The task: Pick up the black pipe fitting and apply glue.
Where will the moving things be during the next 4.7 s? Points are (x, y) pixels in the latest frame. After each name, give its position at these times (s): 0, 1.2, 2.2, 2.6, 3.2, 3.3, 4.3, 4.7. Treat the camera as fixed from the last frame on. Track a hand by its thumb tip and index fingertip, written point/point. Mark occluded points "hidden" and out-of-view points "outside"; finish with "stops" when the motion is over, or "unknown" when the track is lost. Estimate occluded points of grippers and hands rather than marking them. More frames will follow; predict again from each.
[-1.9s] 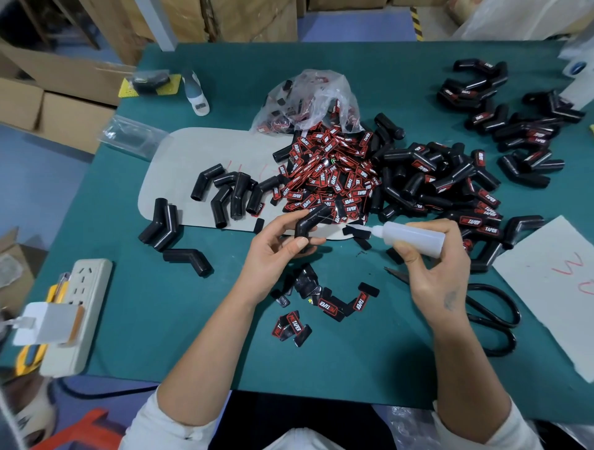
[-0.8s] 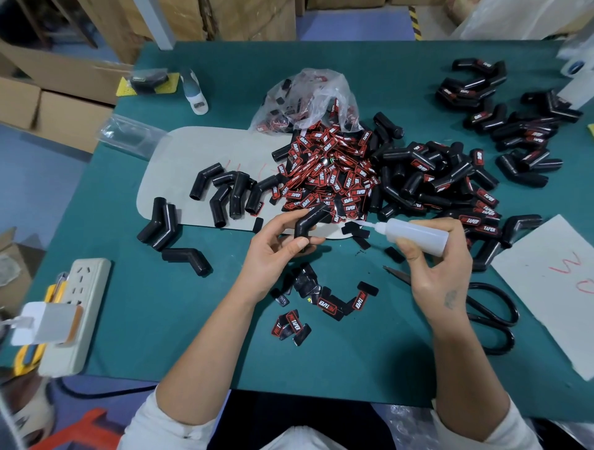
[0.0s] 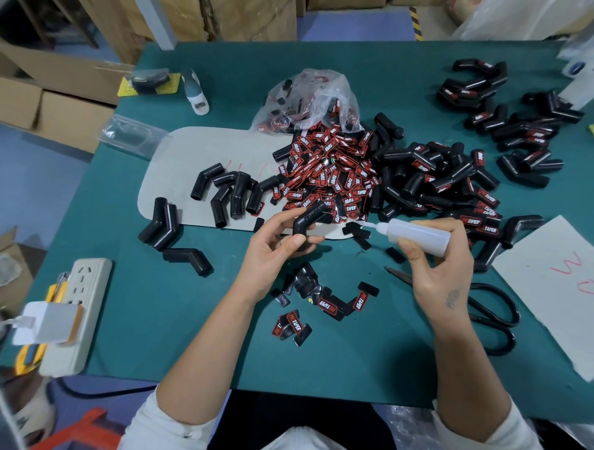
white glue bottle with needle tip: (416, 236) (407, 238) (401, 240) (402, 239) (401, 240) (404, 239) (410, 237) (409, 237)
right hand: (404, 237)/(418, 227) (398, 239)/(411, 228) (391, 240)/(404, 228) (391, 240)/(406, 228) (392, 240)/(405, 228) (394, 240)/(407, 228) (399, 238)/(412, 229) (398, 239)/(412, 228)

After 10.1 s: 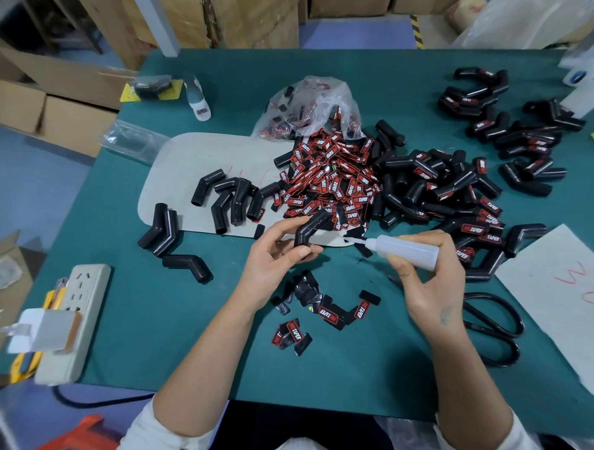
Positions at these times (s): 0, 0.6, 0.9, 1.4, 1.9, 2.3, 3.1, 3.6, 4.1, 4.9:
white glue bottle with needle tip: (405, 251) (403, 251) (407, 249) (407, 249) (413, 247) (406, 250) (404, 250) (405, 250) (417, 246) (397, 235)
left hand: (306, 240)/(303, 215) (304, 240)/(305, 215) (304, 239)/(305, 215) (302, 239)/(304, 214) (305, 240)/(306, 215) (302, 238)/(304, 213) (301, 238)/(305, 216) (302, 238)/(306, 215) (302, 239)/(305, 215) (292, 238)/(299, 213)
right hand: (394, 251)/(407, 238) (395, 251)/(409, 239) (397, 251)/(409, 238) (396, 250)/(410, 236) (402, 249)/(416, 237) (395, 251)/(408, 236) (394, 251)/(407, 239) (394, 251)/(408, 238) (402, 248)/(418, 236) (387, 241)/(401, 225)

